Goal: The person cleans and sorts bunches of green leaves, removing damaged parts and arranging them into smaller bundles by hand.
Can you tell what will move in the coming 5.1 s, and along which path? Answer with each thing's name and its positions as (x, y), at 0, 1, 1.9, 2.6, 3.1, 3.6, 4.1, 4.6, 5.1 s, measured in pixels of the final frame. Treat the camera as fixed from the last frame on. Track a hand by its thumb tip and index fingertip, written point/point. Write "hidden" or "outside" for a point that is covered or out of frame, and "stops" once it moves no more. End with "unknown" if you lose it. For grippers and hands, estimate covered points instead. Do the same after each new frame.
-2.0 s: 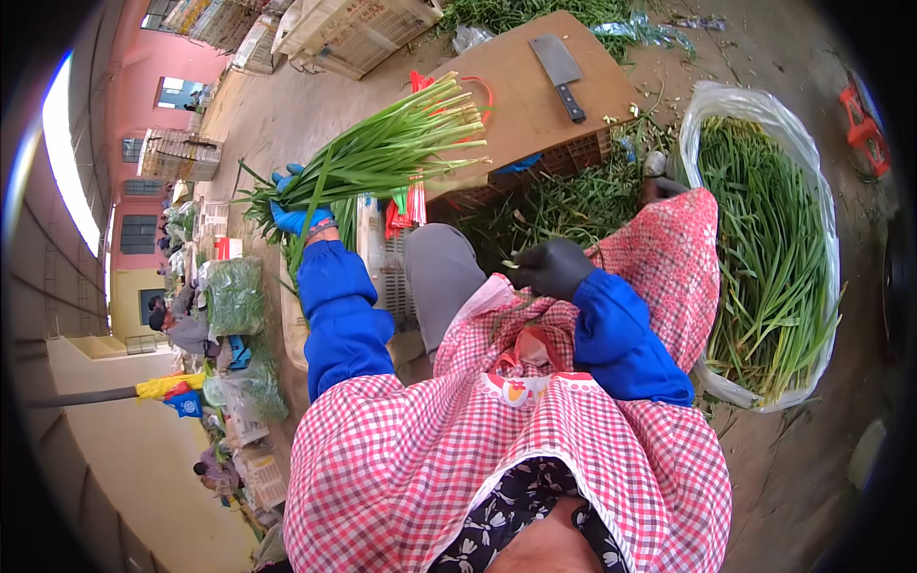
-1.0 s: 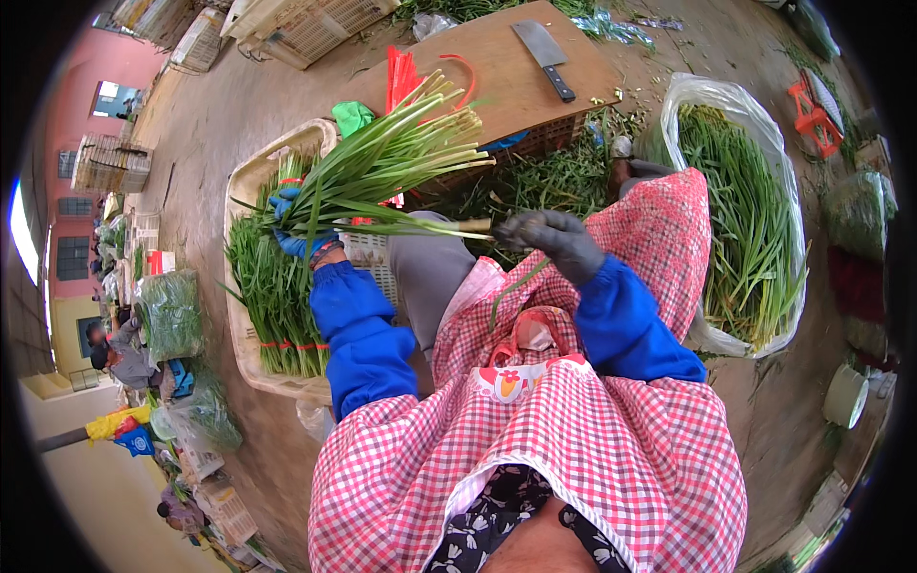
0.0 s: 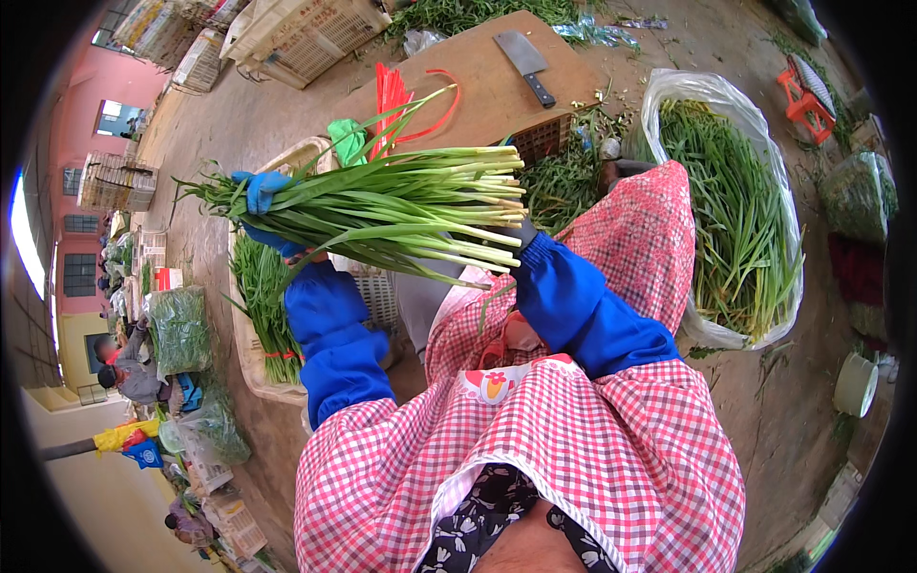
bunch of trimmed green leaves with pale stems: (370, 201) (357, 222) (357, 241) (356, 230) (363, 216) (355, 216) (361, 204) (360, 201) (355, 198)
left hand: (242, 198)/(238, 181) (247, 241)/(241, 226) (224, 217)/(215, 189) (207, 204)/(200, 171) (240, 205)/(237, 185) (222, 216)/(217, 181) (280, 184)/(267, 174) (258, 200)/(260, 177) (317, 169)/(306, 147)
right hand: (449, 214)/(431, 214) (606, 158)/(581, 161) (506, 205)/(497, 195) (499, 198)/(487, 188) (577, 187)/(569, 184) (547, 204)/(537, 178) (469, 287)/(436, 273) (555, 251)/(540, 228) (484, 220)/(483, 200)

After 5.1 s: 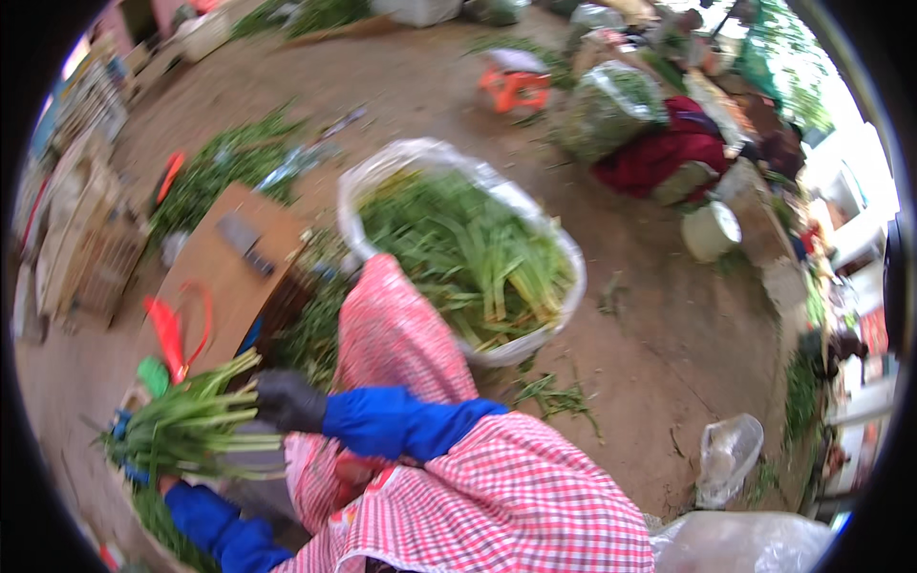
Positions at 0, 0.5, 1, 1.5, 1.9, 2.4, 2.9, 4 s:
bunch of trimmed green leaves with pale stems: (179, 425) (160, 398) (151, 393) (150, 349) (156, 285) (291, 287) (315, 285) (220, 329)
left hand: (142, 413)/(125, 399) (85, 416)/(84, 399) (75, 387)/(72, 363) (92, 319)/(105, 310) (160, 261)/(164, 243) (112, 280)/(125, 246) (231, 350)/(248, 333) (210, 321)/(220, 287)
right hand: (256, 407)/(246, 392) (307, 373)/(310, 368) (315, 378)/(302, 356) (265, 396)/(243, 310) (198, 379)/(195, 280) (302, 221)/(280, 216) (335, 221)/(304, 214) (242, 370)/(225, 363)

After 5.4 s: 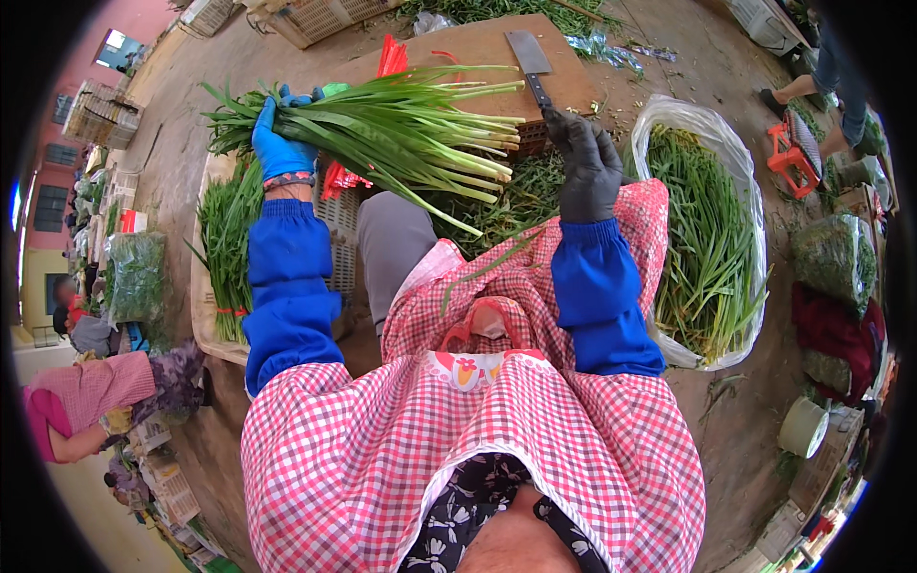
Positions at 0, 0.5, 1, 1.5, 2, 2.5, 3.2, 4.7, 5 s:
bunch of trimmed green leaves with pale stems: (370, 129) (370, 131) (368, 135) (374, 134) (353, 140) (352, 141) (365, 133) (324, 134) (340, 134)
left hand: (271, 99)/(288, 86) (266, 112)/(277, 97) (259, 119)/(272, 98) (266, 99)/(284, 74) (241, 129)/(255, 103) (245, 126)/(257, 99) (262, 92)/(287, 73) (225, 137)/(230, 122) (237, 131)/(248, 112)
right hand: (570, 126)/(563, 122) (475, 203)/(479, 187) (496, 228)/(502, 215) (480, 180)/(474, 167) (530, 193)/(521, 181) (496, 180)/(488, 151) (455, 187)/(447, 170) (465, 182)/(460, 153) (460, 184)/(445, 161)

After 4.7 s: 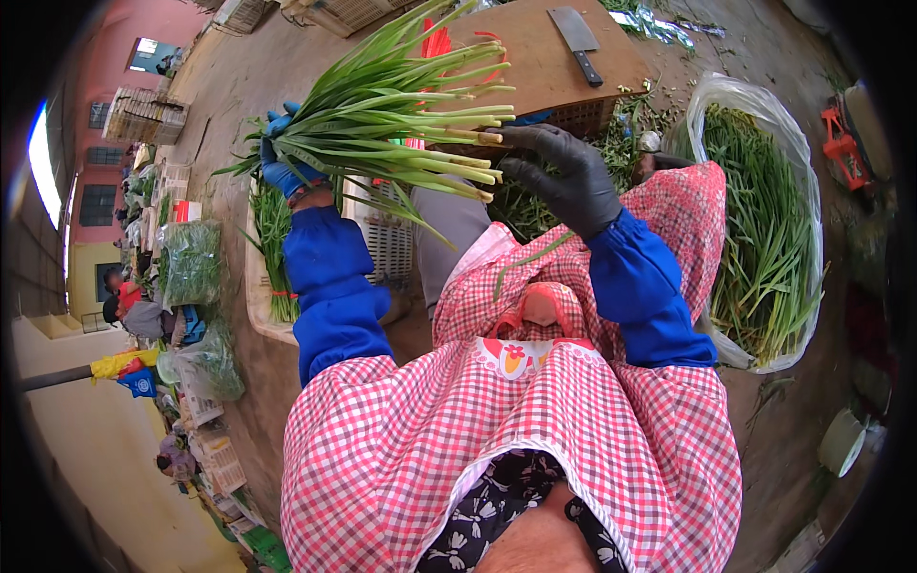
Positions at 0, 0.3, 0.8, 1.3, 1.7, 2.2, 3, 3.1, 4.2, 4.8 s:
bunch of trimmed green leaves with pale stems: (370, 122) (386, 121) (395, 130) (394, 122) (356, 111) (368, 109) (461, 75) (473, 68) (640, 61) (639, 52)
single red tie strip: (502, 54) (502, 54) (502, 54) (502, 54) (502, 54) (502, 54) (502, 54) (502, 55) (503, 63) (498, 92)
left hand: (268, 131)/(272, 117) (279, 125)/(290, 106) (279, 125)/(289, 102) (277, 124)/(287, 102) (254, 139)/(260, 117) (249, 110)/(257, 85) (451, 7)/(483, 32) (494, 11)/(529, 25) (438, 96)/(451, 110) (456, 84)/(465, 91)
right hand: (513, 167)/(505, 137) (510, 169)/(493, 144) (500, 182)/(493, 170) (573, 149)/(560, 165) (662, 154)/(644, 150) (577, 196)/(580, 168) (554, 188)/(574, 66) (546, 183)/(550, 79) (650, 74)/(628, 46) (625, 82)/(606, 78)

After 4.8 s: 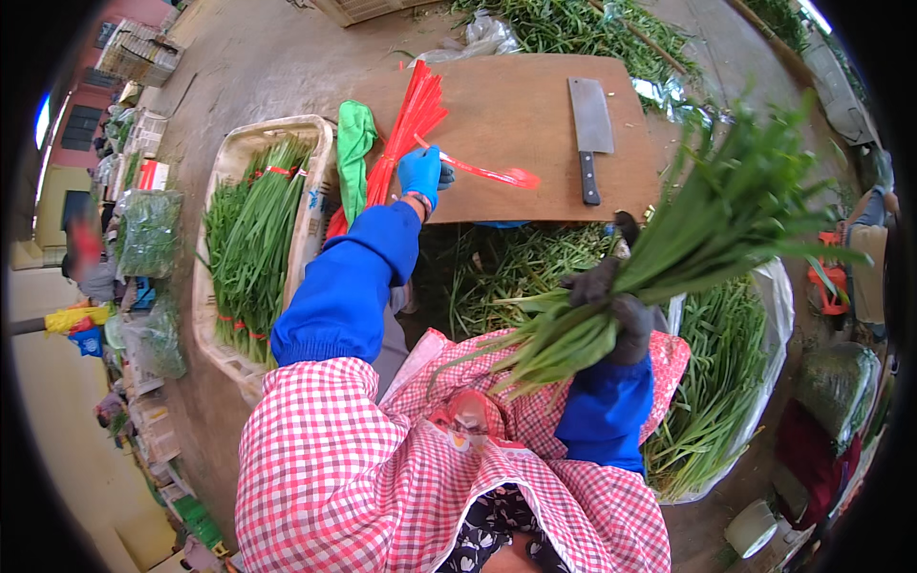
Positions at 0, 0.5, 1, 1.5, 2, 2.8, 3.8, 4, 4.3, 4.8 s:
bunch of trimmed green leaves with pale stems: (659, 258) (504, 141) (523, 127) (527, 123) (501, 126) stops
single red tie strip: (480, 170) (481, 169) (473, 165) (480, 174) (461, 172) (542, 163) (557, 169) stops
bunch of untrimmed green leaves with yellowish stems: hidden hidden hidden hidden hidden hidden (704, 414) (704, 414) (708, 398) (689, 388)
left hand: (435, 149)/(443, 159) (459, 157)/(470, 168) (454, 160)/(461, 172) (464, 166)/(467, 177) (457, 168)/(463, 178) (425, 162)/(429, 171) (683, 410)/(679, 403) (679, 415)/(675, 410) (681, 416)/(676, 421) (670, 407)/(668, 410)
right hand: (619, 307)/(602, 280) (492, 151)/(489, 147) (504, 130)/(517, 125) (510, 131)/(528, 119) (517, 124)/(550, 102) (543, 177)/(546, 162) (683, 454)/(719, 462) (678, 456)/(708, 462) (661, 438)/(689, 436) (685, 461)/(717, 456)

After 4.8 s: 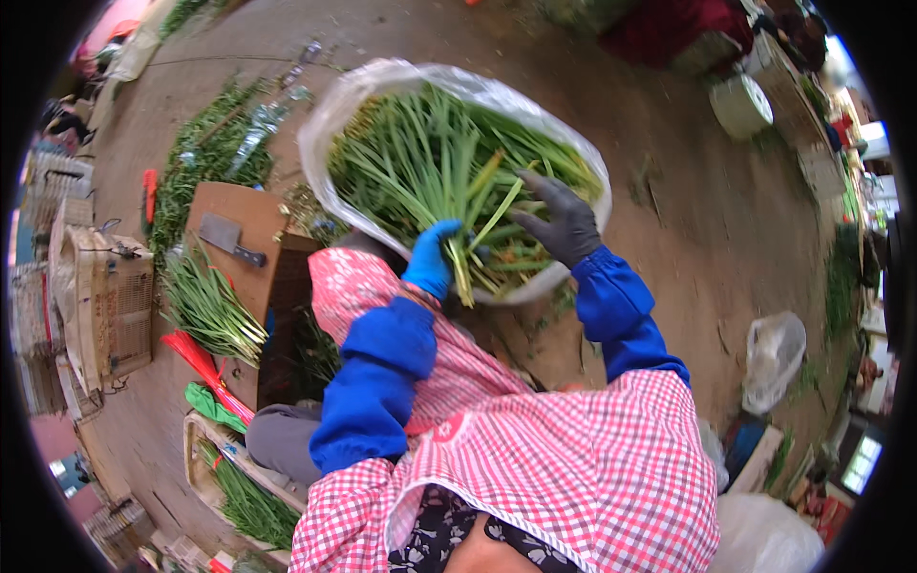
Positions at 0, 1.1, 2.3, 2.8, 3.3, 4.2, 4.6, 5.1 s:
bunch of untrimmed green leaves with yellowish stems: (446, 198) (448, 197) (422, 213) (437, 201) (435, 208) (440, 205) (432, 209) (445, 176)
left hand: (455, 225)/(467, 226) (459, 222)/(478, 221) (428, 235)/(443, 231) (439, 231)/(455, 229) (449, 239)/(467, 244) (452, 239)/(469, 242) (441, 239)/(461, 242) (446, 233)/(462, 234)
right hand: (519, 220)/(527, 175) (562, 194)/(561, 161) (449, 296)/(453, 241) (515, 240)/(512, 243) (488, 244)/(484, 249) (496, 236)/(490, 224) (557, 205)/(556, 189) (528, 258)/(510, 243)

